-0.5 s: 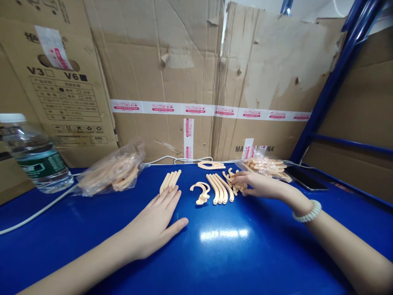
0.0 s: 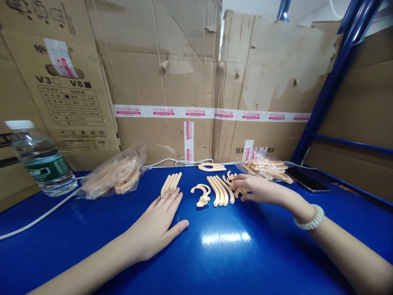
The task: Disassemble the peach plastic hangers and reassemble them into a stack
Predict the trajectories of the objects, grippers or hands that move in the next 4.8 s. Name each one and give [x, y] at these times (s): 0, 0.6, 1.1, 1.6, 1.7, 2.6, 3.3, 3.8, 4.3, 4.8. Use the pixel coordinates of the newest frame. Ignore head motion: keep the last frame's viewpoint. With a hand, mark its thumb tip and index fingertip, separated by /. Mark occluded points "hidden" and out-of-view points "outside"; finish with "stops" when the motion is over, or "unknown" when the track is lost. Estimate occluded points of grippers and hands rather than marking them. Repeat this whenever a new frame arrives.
peach folding hanger body: [212, 167] [212, 167] [212, 167] [212, 167] [212, 167] [212, 167] [206, 167] [205, 167] [206, 163] [194, 208]
bunch of peach hanger hooks: [202, 195] [202, 195] [202, 195] [189, 181] [188, 179] [191, 181] stops
pile of small peach clips: [236, 184] [235, 173] stops
left hand: [188, 221]/[183, 195] [188, 221]/[183, 194] [187, 222]/[182, 195] [187, 222]/[181, 194] [187, 221]/[180, 194] [186, 214]/[180, 191] [186, 216]/[179, 192] [186, 217]/[180, 193] [182, 207]/[179, 182] [193, 216]/[195, 213]
right hand: [243, 197]/[233, 193] [236, 179]/[233, 183] [216, 187]/[211, 176] [191, 192]/[181, 191] [190, 190]/[180, 190] [209, 174]/[207, 167] [212, 170]/[212, 166] [209, 168]/[211, 167] [214, 163]/[211, 158] [201, 202]/[200, 193]

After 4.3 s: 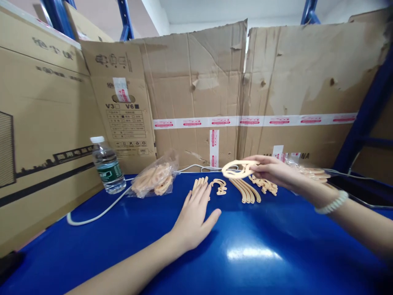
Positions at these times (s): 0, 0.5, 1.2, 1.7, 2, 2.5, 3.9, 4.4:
peach folding hanger body: [239, 169] [236, 207] [222, 190] [221, 192] [234, 200] [229, 219] [221, 218] [222, 215]
small peach hanger clip: hidden hidden [251, 189] [261, 176] [264, 187] [264, 204] [265, 169] [269, 175]
left hand: [219, 210]/[212, 186] [231, 220]/[231, 217] [211, 195]/[211, 203] [215, 196]/[215, 208] [228, 205]/[227, 219] [235, 214]/[230, 226] [223, 198]/[228, 203] [220, 194]/[225, 198]
right hand: [247, 170]/[241, 164] [240, 206]/[236, 198] [248, 190]/[247, 195] [246, 191]/[248, 195] [243, 200]/[245, 201] [243, 208]/[237, 211] [274, 174]/[265, 169] [271, 178]/[267, 180]

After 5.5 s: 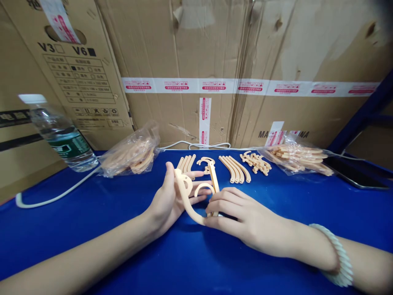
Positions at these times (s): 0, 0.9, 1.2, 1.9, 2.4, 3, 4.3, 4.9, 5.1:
peach folding hanger body: [193, 197] [201, 201] [198, 194] [196, 195] [194, 195] [191, 198] [193, 196] [198, 197] [199, 194]
peach curved hanger arm: hidden [238, 190] [248, 185] [250, 187] [252, 183] [225, 158] [225, 160] [228, 167] [228, 167]
peach hanger hook: hidden hidden hidden hidden hidden [208, 187] [210, 187] [227, 207] [226, 218]
small peach hanger clip: hidden hidden hidden hidden hidden hidden hidden [197, 172] [211, 173]
left hand: [173, 162]/[203, 173] [203, 182]/[210, 185] [204, 182]/[205, 197] [202, 182]/[201, 196] [199, 179]/[198, 195] [198, 178]/[195, 195] [199, 178]/[197, 193] [204, 186]/[203, 192] [204, 187]/[208, 188]
right hand: [218, 224]/[204, 224] [221, 214]/[222, 217] [228, 198]/[229, 205] [227, 203]/[227, 216] [228, 202]/[227, 215] [237, 180]/[223, 184] [233, 178]/[224, 175] [232, 203]/[214, 198] [228, 206]/[213, 185]

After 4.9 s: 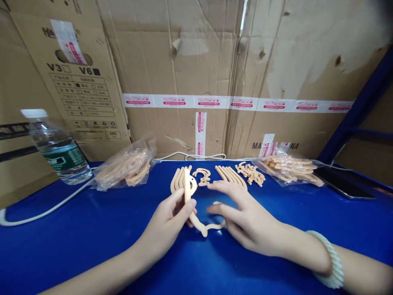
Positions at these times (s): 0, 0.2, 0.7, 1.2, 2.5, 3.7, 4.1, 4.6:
peach folding hanger body: [192, 211] [194, 207] [193, 200] [196, 229] [175, 223] [191, 224] [197, 215] [205, 229]
peach hanger hook: [221, 221] [221, 233] [205, 230] hidden [188, 224] [209, 209] [220, 199] [224, 201]
small peach hanger clip: [192, 185] [205, 186] [228, 190] [236, 234] [241, 191] hidden hidden hidden
left hand: [199, 199]/[198, 206] [199, 201]/[203, 202] [195, 198]/[199, 203] [203, 221]/[206, 215] [192, 190]/[192, 194] [195, 195]/[191, 194] [195, 207]/[198, 187] [208, 232]/[207, 236]
right hand: [227, 217]/[208, 212] [221, 220]/[207, 198] [225, 196]/[220, 188] [215, 217]/[217, 228] [236, 177]/[237, 185] [211, 253]/[203, 238] [213, 239]/[213, 233] [214, 239]/[216, 233]

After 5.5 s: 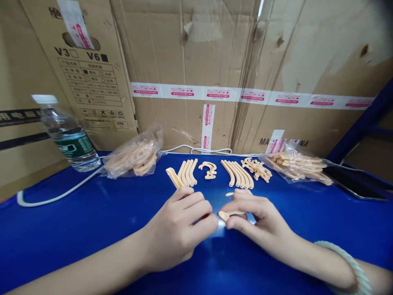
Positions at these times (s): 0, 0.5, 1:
peach folding hanger body: [177, 182] [177, 162] [175, 169]
peach hanger hook: [236, 208] [231, 191] [231, 184]
left hand: [205, 220]/[211, 232] [185, 184]/[192, 188] [178, 188]/[181, 188]
right hand: [224, 222]/[221, 223] [228, 201]/[224, 200] [232, 188]/[226, 187]

